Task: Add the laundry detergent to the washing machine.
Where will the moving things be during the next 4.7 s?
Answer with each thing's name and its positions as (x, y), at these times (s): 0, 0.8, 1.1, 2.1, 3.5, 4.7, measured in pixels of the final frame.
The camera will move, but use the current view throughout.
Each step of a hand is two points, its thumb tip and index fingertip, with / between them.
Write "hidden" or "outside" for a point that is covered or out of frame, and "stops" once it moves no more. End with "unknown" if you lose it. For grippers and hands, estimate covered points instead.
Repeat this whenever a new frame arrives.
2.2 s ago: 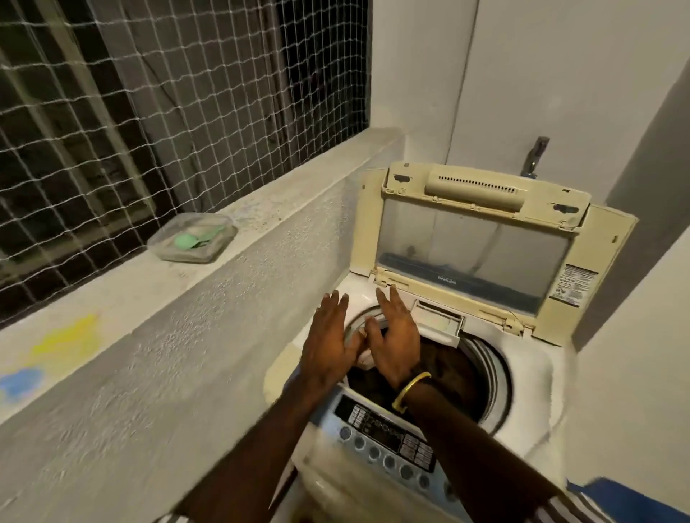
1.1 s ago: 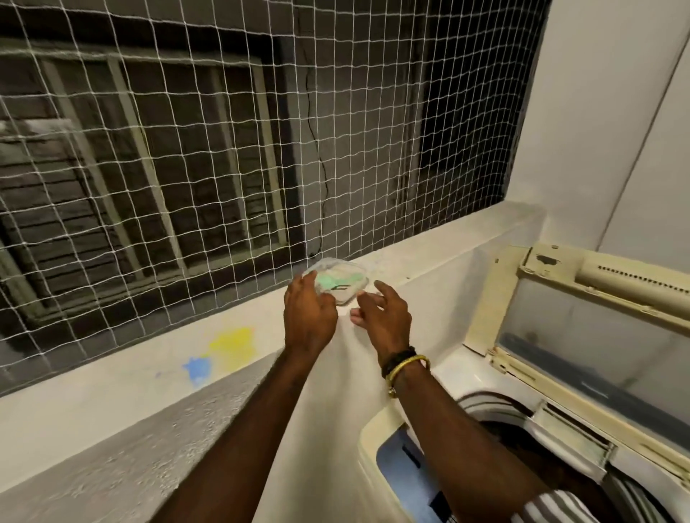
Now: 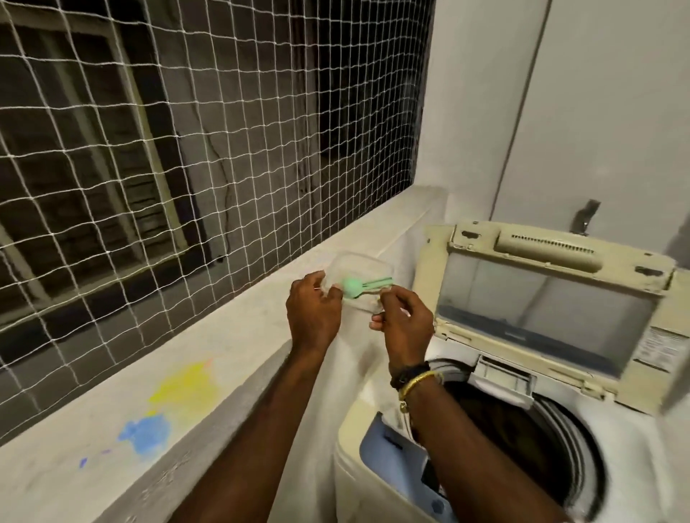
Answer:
clear plastic detergent container: (359, 280) (473, 344) (488, 354) (479, 357) (457, 355) (470, 354)
green plastic scoop: (361, 287) (471, 351) (488, 363) (492, 368) (515, 368) (482, 369)
left hand: (337, 285)/(322, 273) (452, 353)/(442, 334) (474, 360)/(461, 342) (466, 358)/(455, 344) (446, 360)/(435, 346) (457, 354)/(447, 342)
right hand: (387, 294)/(388, 290) (493, 361)/(519, 344) (508, 377)/(513, 355) (513, 373)/(509, 373) (528, 375)/(528, 372) (505, 370)/(502, 368)

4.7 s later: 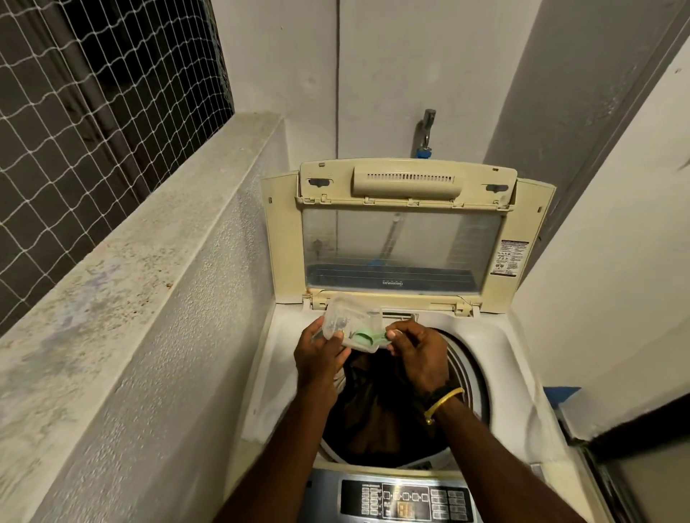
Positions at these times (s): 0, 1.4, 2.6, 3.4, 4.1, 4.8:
green plastic scoop: (370, 338) (401, 318) (375, 336) (384, 326) (398, 316) (381, 314)
right hand: (392, 333)/(389, 332) (412, 325)/(413, 320) (397, 333)/(392, 332) (410, 332)/(408, 330) (415, 328)/(414, 320) (407, 322)/(405, 319)

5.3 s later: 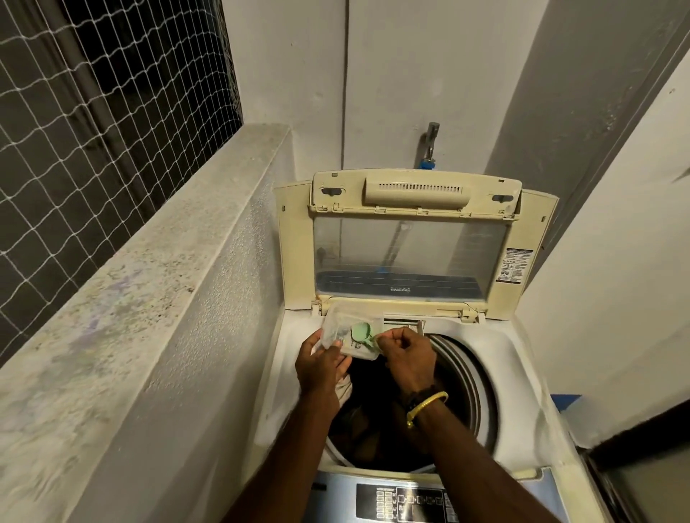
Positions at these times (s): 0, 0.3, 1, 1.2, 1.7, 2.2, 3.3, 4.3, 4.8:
clear plastic detergent container: (351, 333) (344, 337) (343, 343) (350, 348) (321, 360) (208, 367) outside (34, 434) (34, 434)
green plastic scoop: (364, 334) (360, 339) (356, 344) (362, 350) (335, 352) (238, 346) (53, 392) (61, 390) (61, 390)
left hand: (340, 345)/(327, 332) (329, 349)/(315, 335) (325, 358)/(308, 345) (330, 371)/(319, 358) (288, 396)/(281, 386) (160, 426)/(154, 415) outside (230, 360)/(233, 355) (352, 328)/(354, 324)
right hand: (377, 339)/(379, 342) (383, 336)/(381, 336) (371, 338)/(375, 329) (375, 343)/(376, 334) (351, 347)/(352, 341) (260, 331)/(254, 328) (88, 397)/(84, 362) (270, 332)/(272, 303) (373, 320)/(375, 300)

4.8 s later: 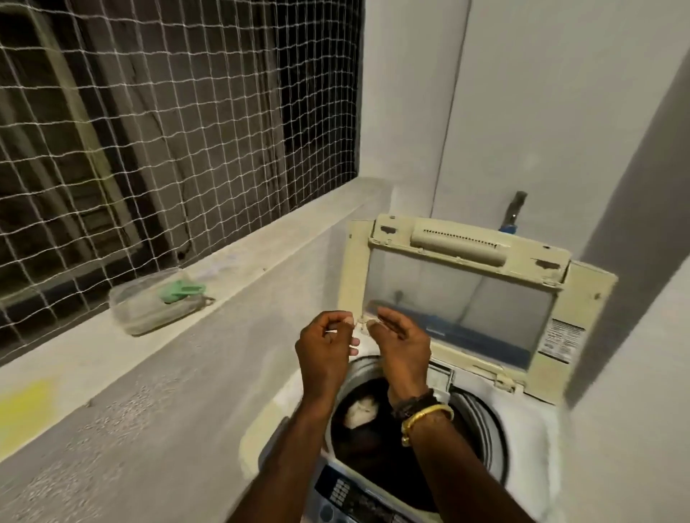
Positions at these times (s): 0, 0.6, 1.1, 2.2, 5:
white detergent drawer: (437, 378) (437, 378) (437, 378) (424, 376) (426, 363)
left hand: (347, 320)/(350, 318) (383, 304)/(385, 304) (386, 333)/(388, 332) (400, 373)/(399, 379) (411, 351)/(418, 360)
right hand: (369, 323)/(377, 310) (404, 322)/(415, 313) (428, 359)/(436, 352) (444, 394)/(452, 399) (445, 377)/(450, 388)

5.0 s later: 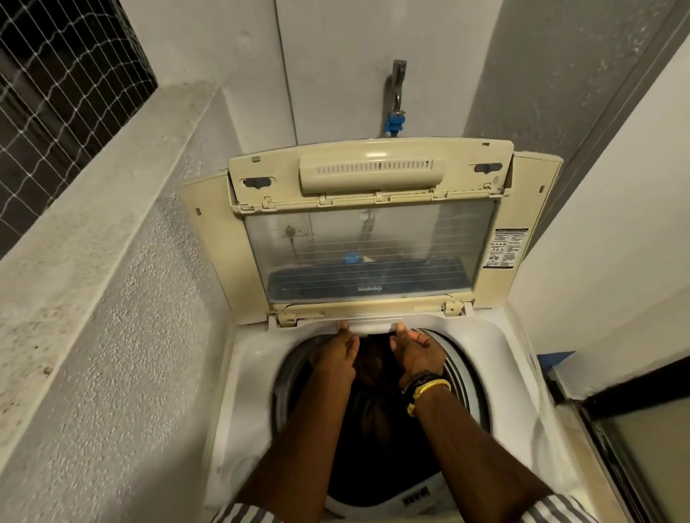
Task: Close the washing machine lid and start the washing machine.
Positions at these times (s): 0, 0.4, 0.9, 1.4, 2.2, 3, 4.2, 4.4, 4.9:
washing machine lid with window: (370, 237) (370, 237) (372, 243) (370, 237) (375, 258) (386, 319) (390, 412) (390, 416) (386, 409)
left hand: (351, 327)/(362, 330) (351, 307)/(355, 317) (331, 172)/(325, 153) (349, 173)/(322, 130) (354, 216)/(321, 167) (338, 317)/(342, 299) outside outside outside/(367, 507)
right hand: (394, 328)/(401, 335) (401, 305)/(407, 310) (416, 162)/(425, 153) (385, 169)/(410, 138) (411, 208)/(427, 172) (448, 339)/(445, 285) outside/(432, 494) outside/(427, 510) outside/(423, 515)

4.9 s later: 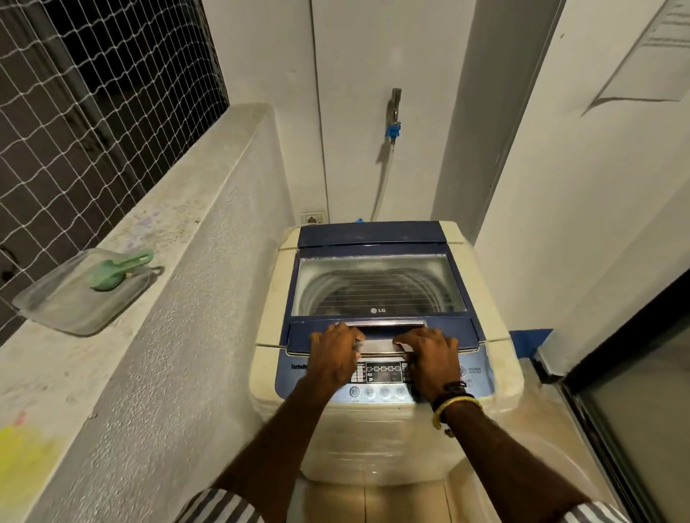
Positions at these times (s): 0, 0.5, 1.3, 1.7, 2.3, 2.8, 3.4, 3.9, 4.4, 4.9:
left hand: (358, 346)/(363, 337) (359, 360)/(360, 338) (364, 381)/(357, 353) (376, 394)/(358, 369) (376, 390)/(355, 362) (369, 395)/(350, 365) (354, 416)/(350, 390) (358, 418)/(355, 394) stops
right hand: (409, 352)/(398, 343) (405, 372)/(397, 352) (398, 375)/(397, 353) (404, 385)/(408, 364) (432, 395)/(457, 381) (432, 392)/(459, 378) (431, 393)/(460, 380) (429, 390)/(455, 383) (432, 387)/(453, 386) (430, 384)/(454, 381)

